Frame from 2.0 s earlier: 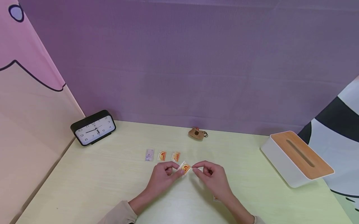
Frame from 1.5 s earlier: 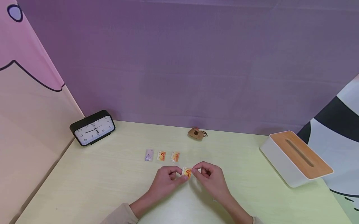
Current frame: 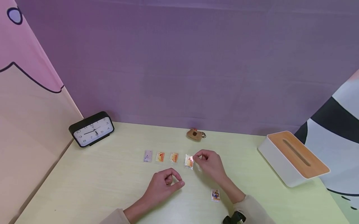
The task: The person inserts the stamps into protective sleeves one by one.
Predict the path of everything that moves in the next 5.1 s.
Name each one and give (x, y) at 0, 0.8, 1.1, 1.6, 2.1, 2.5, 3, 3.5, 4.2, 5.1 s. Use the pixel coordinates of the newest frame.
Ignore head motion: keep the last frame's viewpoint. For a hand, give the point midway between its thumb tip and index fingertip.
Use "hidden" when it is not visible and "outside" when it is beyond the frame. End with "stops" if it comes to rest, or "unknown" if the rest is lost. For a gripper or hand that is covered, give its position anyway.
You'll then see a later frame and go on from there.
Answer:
white stamp with purple picture: (215, 195) (215, 195) (215, 195) (215, 195) (215, 195) (215, 195) (215, 195) (215, 194) (216, 192) (221, 181)
left hand: (190, 180) (190, 180) (190, 180) (190, 180) (190, 179) (190, 179) (190, 179) (190, 178) (191, 175) (206, 162)
right hand: (200, 157) (199, 156) (200, 155) (207, 155) (211, 169) (215, 179) (220, 187) (220, 190) (221, 188) (226, 177)

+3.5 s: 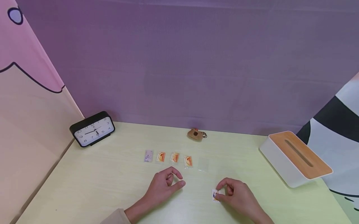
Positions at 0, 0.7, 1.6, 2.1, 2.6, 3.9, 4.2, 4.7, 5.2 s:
white stamp with purple picture: (216, 195) (217, 193) (222, 182) (223, 181) (222, 180) (214, 182) (211, 181) (206, 179) (200, 171)
clear plastic sleeve: (204, 164) (204, 164) (204, 164) (203, 165) (202, 176) (191, 182) (192, 184) (192, 181) (192, 178)
left hand: (191, 179) (192, 175) (207, 162) (207, 165) (204, 176) (193, 182) (194, 180) stops
right hand: (221, 190) (222, 189) (227, 177) (229, 177) (228, 177) (220, 178) (217, 177) (213, 174) (209, 167)

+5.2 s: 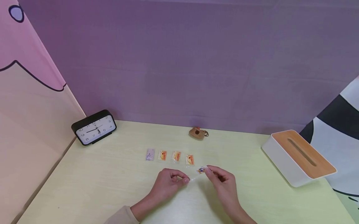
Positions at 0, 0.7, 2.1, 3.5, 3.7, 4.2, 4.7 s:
white stamp with purple picture: (202, 170) (197, 169) (195, 174) (191, 177) (190, 178) (189, 172) (190, 174)
right hand: (210, 166) (205, 166) (203, 169) (203, 172) (202, 172) (204, 169) (202, 171)

